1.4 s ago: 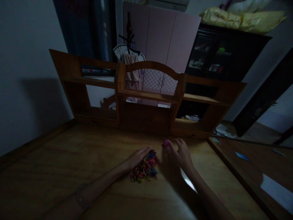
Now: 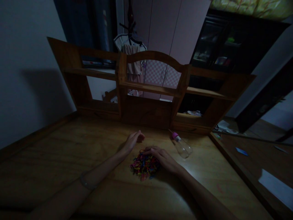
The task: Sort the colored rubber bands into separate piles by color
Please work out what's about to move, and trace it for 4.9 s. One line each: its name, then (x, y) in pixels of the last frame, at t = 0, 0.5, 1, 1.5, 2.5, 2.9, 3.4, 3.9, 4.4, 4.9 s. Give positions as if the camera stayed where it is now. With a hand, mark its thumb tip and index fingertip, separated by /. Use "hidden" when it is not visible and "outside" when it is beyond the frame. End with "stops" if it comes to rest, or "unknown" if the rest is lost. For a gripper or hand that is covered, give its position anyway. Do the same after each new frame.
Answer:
pile of multicolored rubber bands: (145, 166) (145, 166) (157, 161) (159, 162) (165, 163) (159, 163) (159, 164) (157, 166) (158, 164) (162, 167)
left hand: (141, 131)/(144, 137) (141, 130)/(143, 136) (137, 128)/(139, 134) (138, 129)/(140, 135) (139, 128)/(142, 136) (140, 130)/(143, 136) (144, 133)/(147, 138) (150, 144)/(153, 143) (150, 143)/(152, 144) (158, 154)/(162, 151)
right hand: (154, 149)/(145, 153) (150, 151)/(145, 147) (133, 161)/(135, 151) (151, 164)/(147, 154) (149, 160)/(148, 158) (144, 189)/(134, 176) (161, 158)/(156, 146) (153, 171)/(150, 155) (157, 164)/(156, 148) (168, 162)/(166, 155)

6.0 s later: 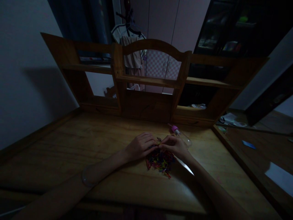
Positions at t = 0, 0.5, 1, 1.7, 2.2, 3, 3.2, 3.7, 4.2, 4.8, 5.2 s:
orange rubber band: hidden (156, 145) hidden hidden (118, 127) stops
black rubber band: hidden hidden hidden hidden (153, 148) (131, 129) (132, 130) (134, 132) stops
yellow rubber band: (159, 145) (160, 141) (160, 140) (158, 141) (159, 141) (159, 141) (159, 141) (160, 141) (130, 142) (113, 147) (104, 149)
left hand: (156, 149)/(158, 147) (156, 147)/(158, 147) (122, 128)/(119, 131) (156, 148)/(160, 142) (156, 152)/(160, 142) (135, 128)/(136, 128) (137, 129)/(139, 127) (133, 127)/(137, 124) (122, 115)/(127, 112) (104, 113)/(109, 110) (142, 130)/(147, 130)
right hand: (161, 146)/(162, 145) (164, 142)/(163, 141) (164, 141)/(164, 141) (161, 144)/(161, 142) (161, 143)/(162, 142) (162, 142)/(163, 142) (162, 142)/(162, 142) (162, 140)/(163, 141) (129, 139)/(132, 138) (116, 136)/(116, 137) (157, 149)/(157, 140)

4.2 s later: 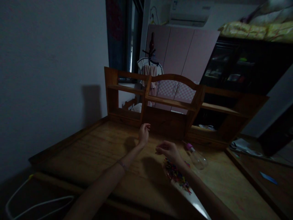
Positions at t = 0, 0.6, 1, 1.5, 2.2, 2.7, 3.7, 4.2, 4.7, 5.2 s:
yellow rubber band: (156, 152) (139, 154) (129, 156) stops
left hand: (146, 128)/(150, 125) (134, 124)/(137, 122) (163, 143)/(167, 143) (163, 151)/(168, 151) (171, 165)/(179, 162) (168, 159)/(171, 160) (164, 154)/(168, 156) (161, 149)/(165, 151) (162, 150)/(166, 153) (162, 151)/(167, 153)
right hand: (156, 148)/(157, 149) (145, 145)/(143, 146) (180, 161)/(177, 153) (180, 151)/(173, 155) (189, 171)/(185, 163) (189, 166)/(186, 165) (187, 163)/(184, 162) (185, 164)/(184, 164) (184, 166)/(187, 167) (184, 166)/(184, 169)

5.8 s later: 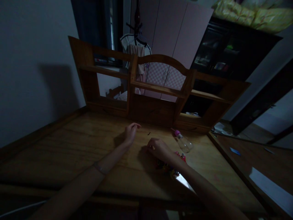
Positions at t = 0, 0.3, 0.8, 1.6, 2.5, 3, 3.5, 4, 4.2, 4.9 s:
black rubber band: hidden hidden hidden hidden hidden hidden (168, 150) (165, 147) (164, 146) (160, 143)
blue rubber band: hidden hidden hidden hidden hidden hidden hidden hidden (166, 146) (172, 144)
right hand: (150, 148)/(149, 150) (158, 147)/(155, 145) (168, 168)/(164, 159) (170, 168)/(167, 162) (175, 149)/(174, 150) (175, 152)/(175, 152) (174, 153)/(175, 147) (169, 147)/(170, 144) (170, 147)/(171, 146) (176, 144)/(178, 144)

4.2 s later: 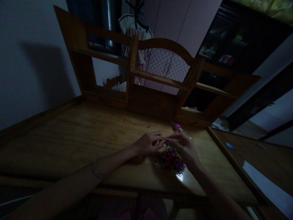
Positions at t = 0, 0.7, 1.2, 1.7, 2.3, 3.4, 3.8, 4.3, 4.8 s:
black rubber band: (164, 140) (160, 136) (146, 126) (147, 127) hidden (147, 128) stops
blue rubber band: (166, 140) (173, 138) (169, 134) (169, 137) stops
orange rubber band: hidden (162, 145) (162, 145) (162, 145) (162, 145) (166, 144) (162, 143) (156, 125) (128, 110)
left hand: (164, 143)/(165, 144) (160, 137)/(158, 140) (147, 125)/(146, 128) (147, 124)/(149, 123) (154, 131)/(157, 131) (162, 150)/(160, 149) (166, 152)/(161, 155) (158, 139)/(154, 142) (154, 140)/(151, 141)
right hand: (171, 141)/(172, 139) (177, 138)/(179, 138) (171, 132)/(172, 132) (176, 131)/(174, 132) (172, 143)/(168, 147) (171, 145)/(168, 146) (167, 144)/(167, 143) (158, 125)/(158, 125) (129, 111)/(131, 108)

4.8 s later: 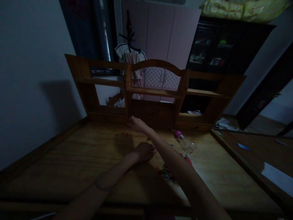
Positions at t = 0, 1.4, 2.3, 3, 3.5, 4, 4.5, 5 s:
orange rubber band: (128, 124) (127, 135) stops
pink rubber band: hidden (175, 160) (175, 158) (148, 155) hidden hidden hidden hidden
left hand: (155, 150)/(154, 152) (157, 149)/(154, 153) (146, 131)/(144, 137) (141, 129)/(140, 135) (167, 165)/(167, 162) (163, 177)/(163, 173) (165, 167)/(166, 164) (163, 158)/(163, 156)
right hand: (129, 125)/(130, 122) (177, 161)/(174, 162) (177, 158)/(176, 159) (154, 147)/(152, 147) (190, 165)/(185, 161) (195, 172)/(190, 168) stops

